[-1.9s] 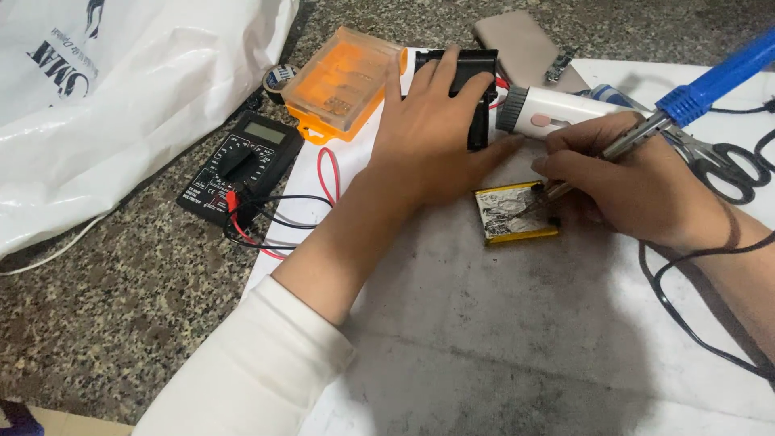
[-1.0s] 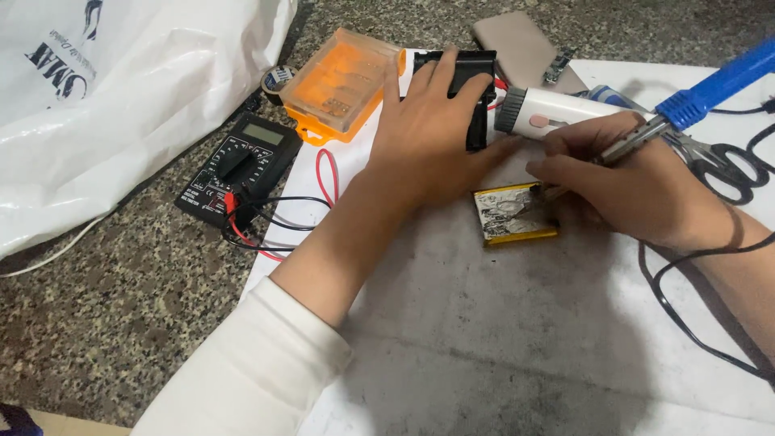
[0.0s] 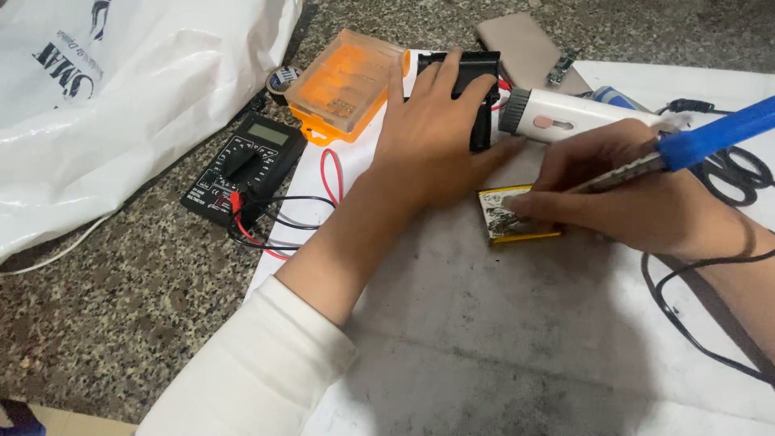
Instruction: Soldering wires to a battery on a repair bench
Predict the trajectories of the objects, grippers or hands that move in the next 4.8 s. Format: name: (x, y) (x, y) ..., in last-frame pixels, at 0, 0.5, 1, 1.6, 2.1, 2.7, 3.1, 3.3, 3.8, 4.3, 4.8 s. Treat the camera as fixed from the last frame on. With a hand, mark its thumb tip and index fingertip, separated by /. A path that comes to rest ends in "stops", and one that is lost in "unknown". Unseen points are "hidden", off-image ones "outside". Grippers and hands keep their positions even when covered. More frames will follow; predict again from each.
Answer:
blue-handled soldering iron: (661, 157) (657, 156) (662, 147) (667, 133) (666, 137) (675, 127) (684, 118) (682, 117) (682, 109) (690, 103) (686, 103)
right hand: (513, 199)/(550, 217) (512, 199)/(557, 223) (521, 193)/(569, 215) (533, 191)/(576, 207) (532, 186)/(575, 208) (547, 186)/(585, 201) (557, 181)/(599, 190) (557, 180)/(605, 191) (565, 178)/(624, 171) (568, 170)/(627, 167) (564, 169)/(625, 167)

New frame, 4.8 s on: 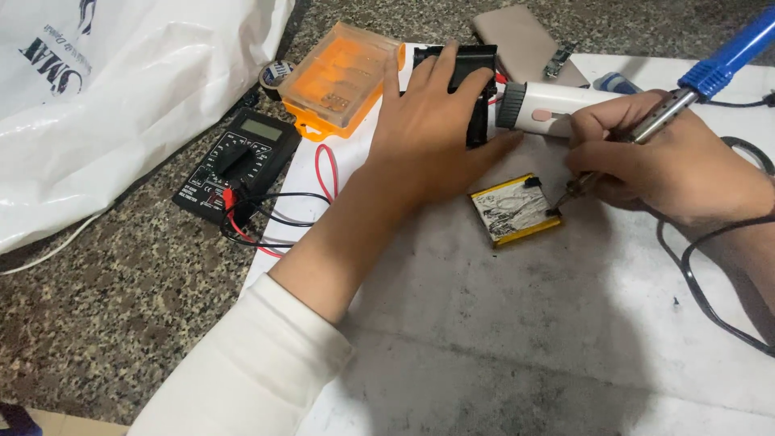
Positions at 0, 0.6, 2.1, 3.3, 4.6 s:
blue-handled soldering iron: (687, 93) (685, 93) (688, 97) (685, 100) (679, 121)
left hand: (522, 135)/(492, 78) (519, 134)/(493, 77) (522, 135)/(494, 80) (527, 141)/(493, 76) (530, 158)/(495, 79)
right hand: (563, 162)/(624, 158) (561, 153)/(623, 157) (559, 147)/(618, 158) (553, 145)/(616, 163) (530, 147)/(571, 168)

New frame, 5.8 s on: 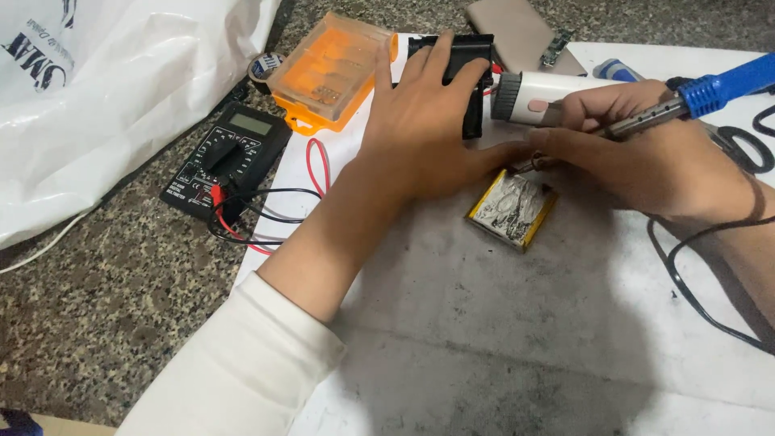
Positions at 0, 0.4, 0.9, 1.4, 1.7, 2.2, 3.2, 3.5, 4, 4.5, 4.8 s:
blue-handled soldering iron: (683, 104) (678, 109) (676, 111) (676, 111) (677, 114) (670, 117) (675, 96) (673, 97) (669, 84) stops
silver battery with yellow edges: (511, 208) (511, 208) (511, 208) (511, 208) (512, 208) (518, 204) (527, 186) stops
left hand: (534, 148)/(485, 64) (522, 149)/(487, 69) (522, 148)/(486, 64) (528, 159)/(496, 68) (528, 163)/(496, 72) (531, 160)/(497, 70) (501, 158)/(495, 77) stops
right hand: (530, 134)/(586, 164) (524, 145)/(559, 170) (521, 147)/(564, 175) (522, 147)/(564, 175) (523, 145)/(560, 176) (516, 152)/(560, 182) (535, 139)/(588, 170) (534, 142)/(571, 176) (545, 139)/(565, 168) (545, 134)/(584, 169) (545, 136)/(576, 170)

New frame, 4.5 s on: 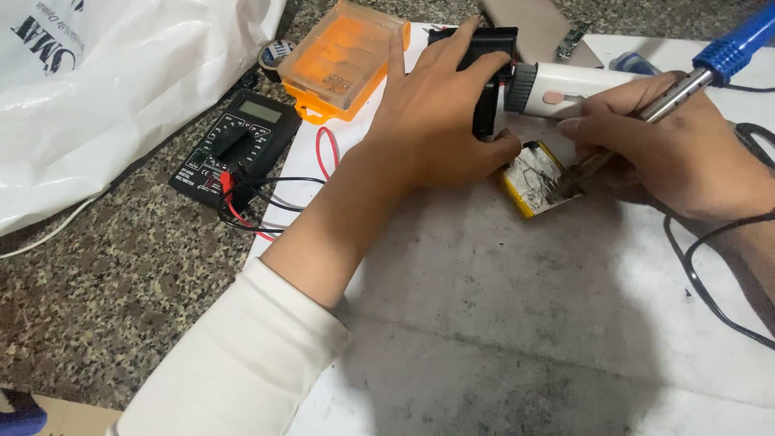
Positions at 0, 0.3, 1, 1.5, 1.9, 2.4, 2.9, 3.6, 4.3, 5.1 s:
blue-handled soldering iron: (702, 75) (699, 76) (700, 94) (695, 94) (693, 103) (696, 103) (703, 98) (704, 77) stops
left hand: (513, 146)/(510, 66) (513, 148)/(511, 65) (514, 144)/(514, 67) (518, 143)/(512, 68) (526, 138)/(512, 69) (519, 136)/(513, 68) (519, 136)/(514, 71) (520, 136)/(515, 71) (517, 132)/(513, 68) (521, 129)/(514, 67)
right hand: (561, 126)/(601, 163) (561, 128)/(592, 163) (545, 140)/(590, 173) (543, 145)/(591, 176) (538, 141)/(580, 174) (536, 131)/(592, 161) (542, 131)/(581, 161) (570, 107)/(576, 150) (565, 103)/(573, 146) (562, 100)/(578, 146)

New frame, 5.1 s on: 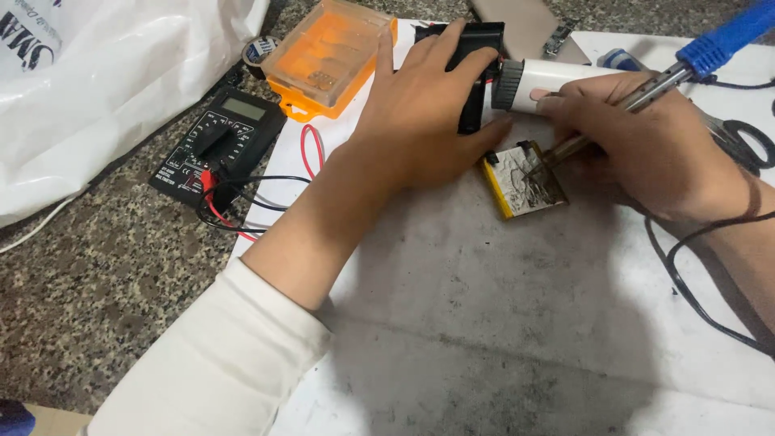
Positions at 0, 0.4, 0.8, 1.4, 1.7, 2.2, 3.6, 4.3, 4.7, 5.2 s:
blue-handled soldering iron: (683, 69) (684, 72) (677, 84) (677, 83) (675, 91) stops
left hand: (507, 126)/(499, 63) (508, 123)/(499, 64) (509, 122)/(498, 64) (507, 123)/(496, 63) (510, 122)/(496, 63) (525, 132)/(495, 57) (529, 139)/(497, 61) stops
right hand: (546, 96)/(563, 143) (542, 96)/(552, 148) (532, 110)/(555, 157) (533, 111)/(558, 159) (527, 120)/(578, 158) (523, 123)/(572, 160) (522, 122)/(556, 158) (526, 116)/(561, 160) (528, 118)/(544, 157) (527, 118)/(549, 159)

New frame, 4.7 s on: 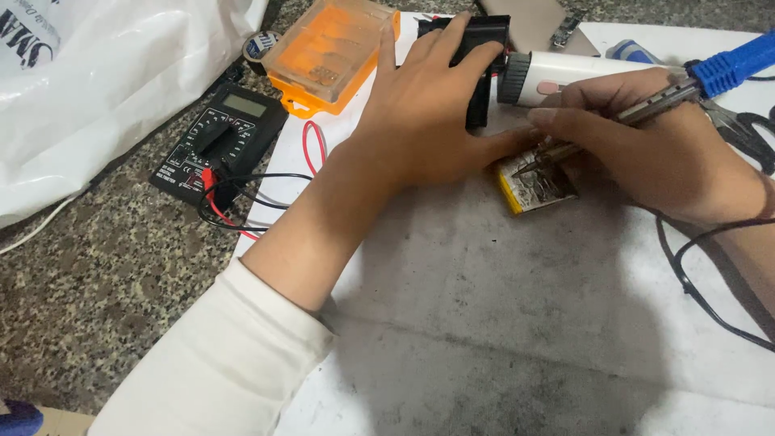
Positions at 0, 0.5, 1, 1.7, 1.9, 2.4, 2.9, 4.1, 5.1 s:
blue-handled soldering iron: (694, 84) (694, 85) (693, 84) (697, 65) (702, 63) (695, 63) (702, 63) (693, 58) (692, 52)
left hand: (538, 134)/(504, 53) (536, 134)/(503, 54) (538, 136)/(504, 57) (540, 139)/(506, 57) (542, 140)/(506, 54) (541, 140)/(506, 52) (540, 141)/(506, 50) (541, 138)/(506, 50) (539, 125)/(502, 34)
right hand: (536, 113)/(552, 152) (535, 112)/(557, 154) (535, 111)/(558, 153) (545, 98)/(563, 146) (547, 95)/(574, 146) (544, 100)/(574, 149) (545, 90)/(583, 143) (543, 97)/(593, 142) (542, 91)/(596, 135)

